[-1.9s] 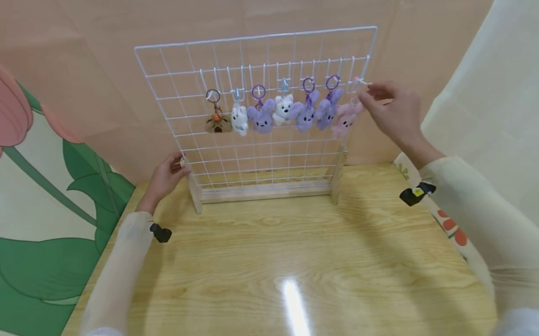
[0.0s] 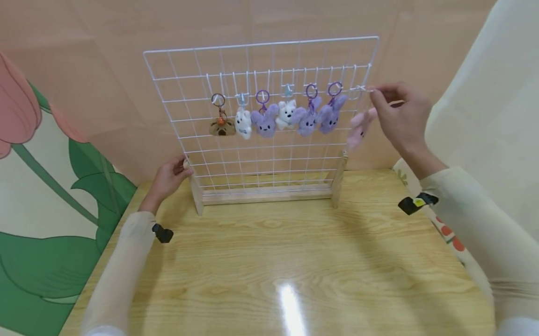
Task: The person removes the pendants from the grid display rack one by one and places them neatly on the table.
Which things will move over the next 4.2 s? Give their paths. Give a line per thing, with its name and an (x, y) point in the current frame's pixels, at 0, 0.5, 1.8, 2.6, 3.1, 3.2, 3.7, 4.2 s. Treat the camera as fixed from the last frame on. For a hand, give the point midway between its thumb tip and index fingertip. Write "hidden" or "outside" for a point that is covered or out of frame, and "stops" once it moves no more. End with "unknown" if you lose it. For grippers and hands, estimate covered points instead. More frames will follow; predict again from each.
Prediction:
pink plush bunny pendant: (359, 130) (365, 135) (359, 203) (360, 228) (356, 237) (355, 237) (348, 235) (343, 235)
right hand: (382, 89) (387, 100) (380, 181) (381, 210) (376, 219) (375, 218) (364, 212) (349, 211)

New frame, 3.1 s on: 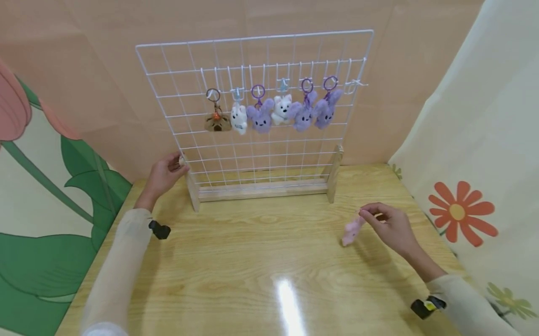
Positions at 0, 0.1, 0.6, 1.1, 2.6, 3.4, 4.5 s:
pink plush bunny pendant: (352, 231) (351, 230) (344, 228) (339, 229) (333, 230) stops
right hand: (371, 212) (370, 211) (359, 206) (345, 205) (341, 186) (357, 128) (345, 84)

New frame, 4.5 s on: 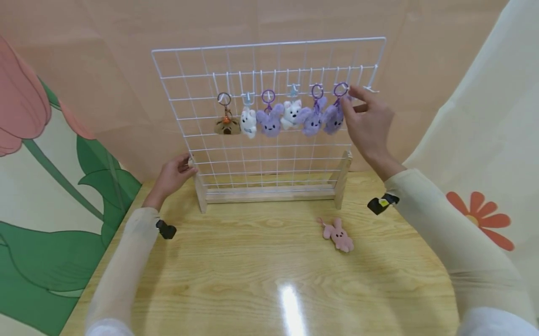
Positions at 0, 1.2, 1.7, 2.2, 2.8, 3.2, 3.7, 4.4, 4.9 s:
purple plush bunny pendant: (335, 116) (335, 116) (338, 120) (339, 132) (331, 161) (325, 181) (321, 203) (319, 232) (317, 251)
right hand: (356, 91) (356, 87) (361, 90) (360, 104) (352, 137) (344, 161) (339, 185) (336, 217) (333, 238)

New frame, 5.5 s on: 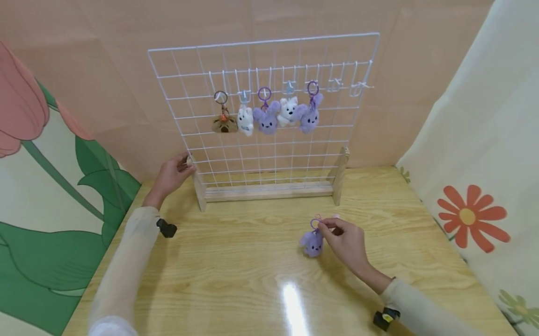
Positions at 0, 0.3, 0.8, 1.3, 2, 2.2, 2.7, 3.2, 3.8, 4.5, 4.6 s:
right hand: (329, 225) (327, 219) (326, 218) (322, 220) (329, 212) (333, 198) (338, 161) (335, 127) (327, 99) (324, 89) (324, 89)

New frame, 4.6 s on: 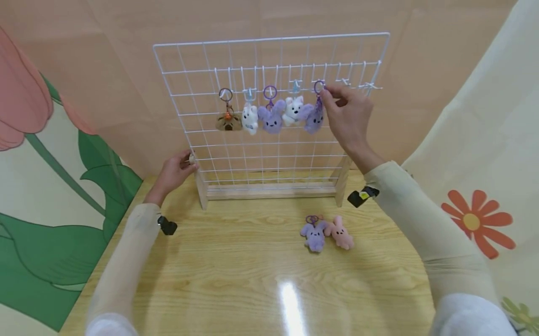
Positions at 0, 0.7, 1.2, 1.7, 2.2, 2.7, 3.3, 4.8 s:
purple plush bunny pendant: (313, 116) (321, 114) (325, 124) (319, 141) (310, 160) (306, 180) (302, 201) (300, 246)
right hand: (331, 88) (339, 86) (345, 94) (338, 114) (328, 137) (322, 159) (318, 184) (312, 233)

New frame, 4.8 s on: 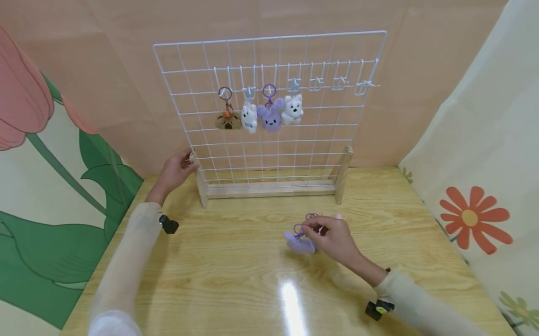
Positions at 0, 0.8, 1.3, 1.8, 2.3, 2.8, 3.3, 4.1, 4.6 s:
purple plush bunny pendant: (300, 243) (295, 241) (291, 232) (290, 230) stops
right hand: (312, 230) (306, 224) (303, 216) (303, 213) (303, 214) (304, 216) (307, 207) (312, 155) (314, 117)

